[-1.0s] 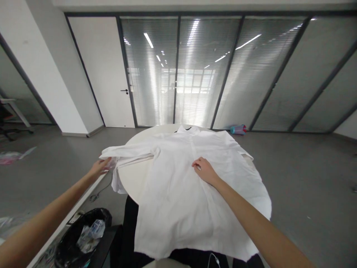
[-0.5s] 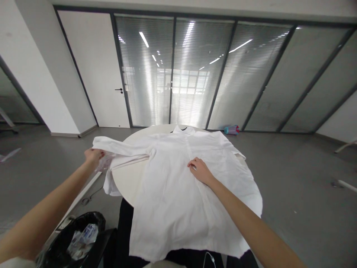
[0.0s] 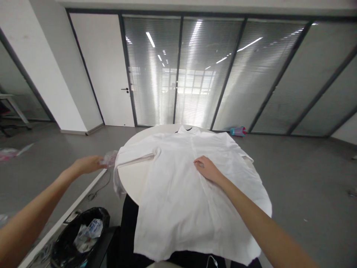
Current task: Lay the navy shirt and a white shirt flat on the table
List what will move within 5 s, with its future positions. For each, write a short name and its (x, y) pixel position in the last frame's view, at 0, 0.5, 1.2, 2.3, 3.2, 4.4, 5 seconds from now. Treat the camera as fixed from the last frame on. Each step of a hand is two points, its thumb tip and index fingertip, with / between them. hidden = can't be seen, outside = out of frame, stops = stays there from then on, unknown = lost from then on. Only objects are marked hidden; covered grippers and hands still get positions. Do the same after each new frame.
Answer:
white button-up shirt: (196, 186) (196, 177) (185, 162) (187, 162) (188, 160) stops
navy shirt: hidden hidden hidden (188, 205) (188, 205) (190, 205) (197, 204)
left hand: (109, 162)/(103, 160) (176, 153)/(169, 145) (168, 138)/(165, 133) (152, 160)/(147, 152) (143, 168)/(139, 158) (147, 193)/(151, 175) (144, 188)/(151, 181)
right hand: (195, 163)/(193, 163) (201, 150)/(205, 146) (191, 138)/(197, 136) (232, 161)/(238, 164) (239, 176)/(250, 183) (246, 173)/(246, 175) (246, 177)/(247, 179)

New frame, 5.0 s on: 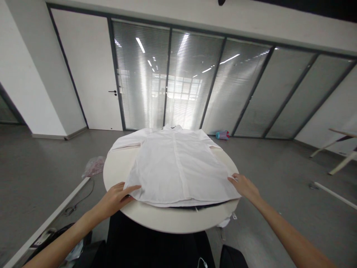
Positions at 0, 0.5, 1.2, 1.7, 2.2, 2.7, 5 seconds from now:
right hand: (229, 178)/(231, 179) (234, 180)/(233, 177) (191, 151)/(191, 147) (194, 138)/(195, 135) (196, 140)/(199, 138) (207, 136)/(210, 137) (191, 138)/(194, 136)

